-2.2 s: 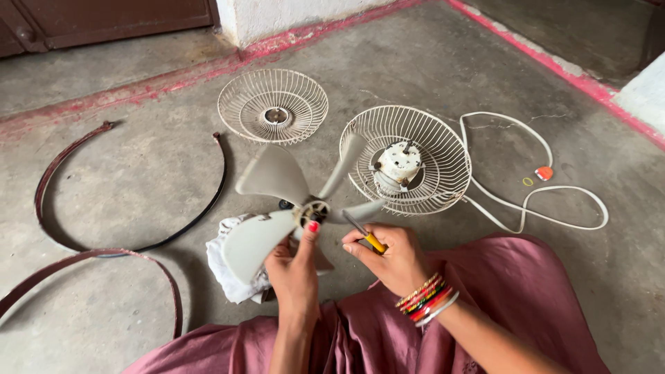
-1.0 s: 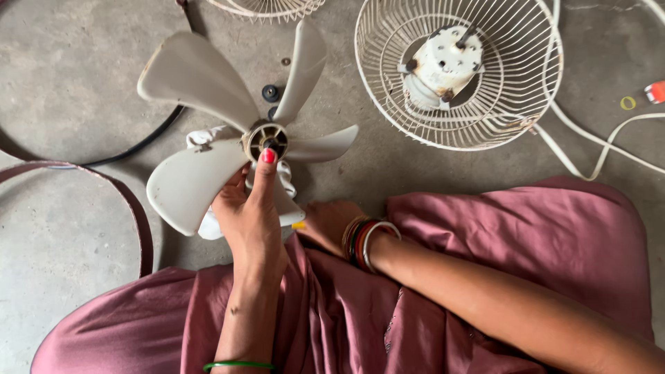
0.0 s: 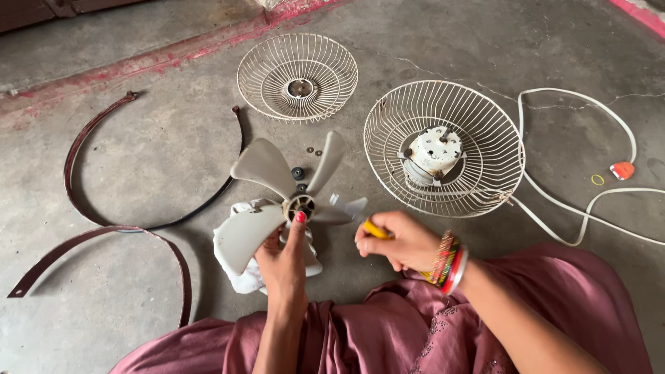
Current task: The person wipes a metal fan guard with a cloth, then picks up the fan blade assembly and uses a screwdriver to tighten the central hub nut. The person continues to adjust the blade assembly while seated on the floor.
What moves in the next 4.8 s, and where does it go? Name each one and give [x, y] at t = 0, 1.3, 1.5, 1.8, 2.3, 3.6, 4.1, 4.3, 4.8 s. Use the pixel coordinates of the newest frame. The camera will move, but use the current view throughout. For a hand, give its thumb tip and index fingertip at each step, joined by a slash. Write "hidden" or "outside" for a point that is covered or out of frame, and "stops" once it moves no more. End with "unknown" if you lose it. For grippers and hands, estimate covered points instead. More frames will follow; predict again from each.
grey-white plastic fan blade assembly: [299, 207] [333, 221] [333, 222] [333, 223] [333, 222] [325, 218] stops
yellow-handled screwdriver: [374, 230] [371, 217] [367, 219] [363, 225] [360, 231] [368, 228] [368, 231] [368, 232] [378, 219]
left hand: [302, 215]/[292, 207] [337, 234]/[325, 227] [336, 235]/[324, 227] [338, 236]/[329, 229] [338, 238]/[331, 231] [331, 227]/[327, 215] stops
right hand: [361, 245]/[362, 247] [348, 221]/[344, 215] [348, 217]/[346, 207] [350, 222]/[349, 208] [348, 222]/[348, 210] [355, 225]/[335, 204] [354, 226]/[335, 201] [349, 229]/[334, 201] [350, 223]/[348, 189]

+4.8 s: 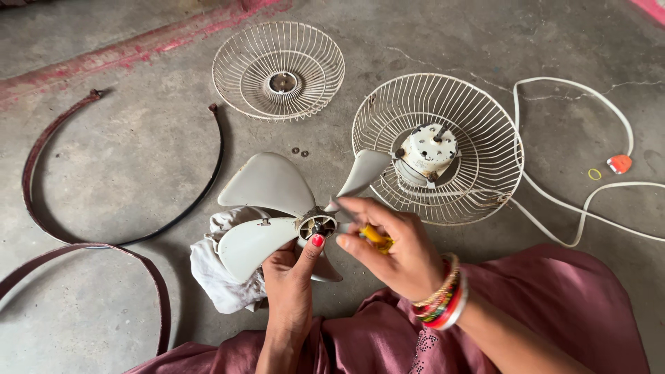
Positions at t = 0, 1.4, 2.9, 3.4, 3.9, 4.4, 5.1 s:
grey-white plastic fan blade assembly: [316, 225] [324, 224] [329, 227] [332, 230] [342, 237] [343, 238] [341, 243]
yellow-handled screwdriver: [372, 235] [388, 163] [390, 165] [399, 174] [395, 181] [411, 184] [416, 194]
left hand: [319, 239]/[313, 222] [326, 234]/[325, 221] [332, 237]/[331, 226] [338, 239]/[331, 230] [344, 245]/[339, 239] [350, 249]/[341, 246] [348, 255]/[330, 237]
right hand: [341, 240]/[337, 202] [383, 189]/[350, 182] [391, 193]/[355, 187] [393, 203]/[381, 190] [391, 222]/[395, 210] [399, 225]/[380, 209] [404, 225]/[400, 216]

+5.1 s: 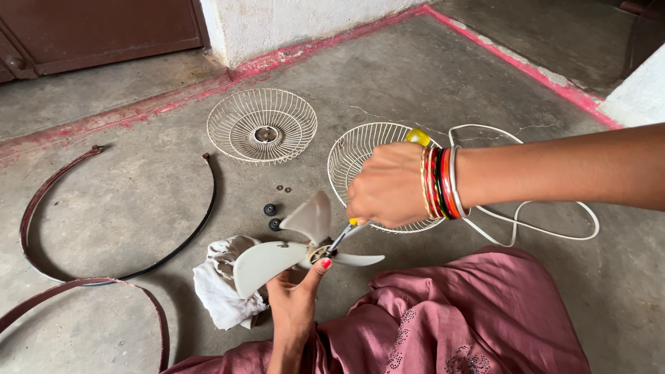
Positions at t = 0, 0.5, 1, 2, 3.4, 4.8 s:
grey-white plastic fan blade assembly: [321, 253] [335, 264] [351, 274] [357, 279] stops
yellow-handled screwdriver: [374, 196] [387, 230] [409, 225] [405, 221] [409, 224] [402, 249]
left hand: [327, 262]/[311, 250] [342, 271]/[327, 259] [352, 282]/[341, 274] [356, 283]/[349, 274] [357, 282]/[354, 272] [359, 284]/[356, 272]
right hand: [368, 219]/[364, 215] [390, 238]/[392, 239] [408, 246]/[408, 239] [406, 254]/[406, 243] [408, 246]/[398, 232] [409, 260]/[405, 247]

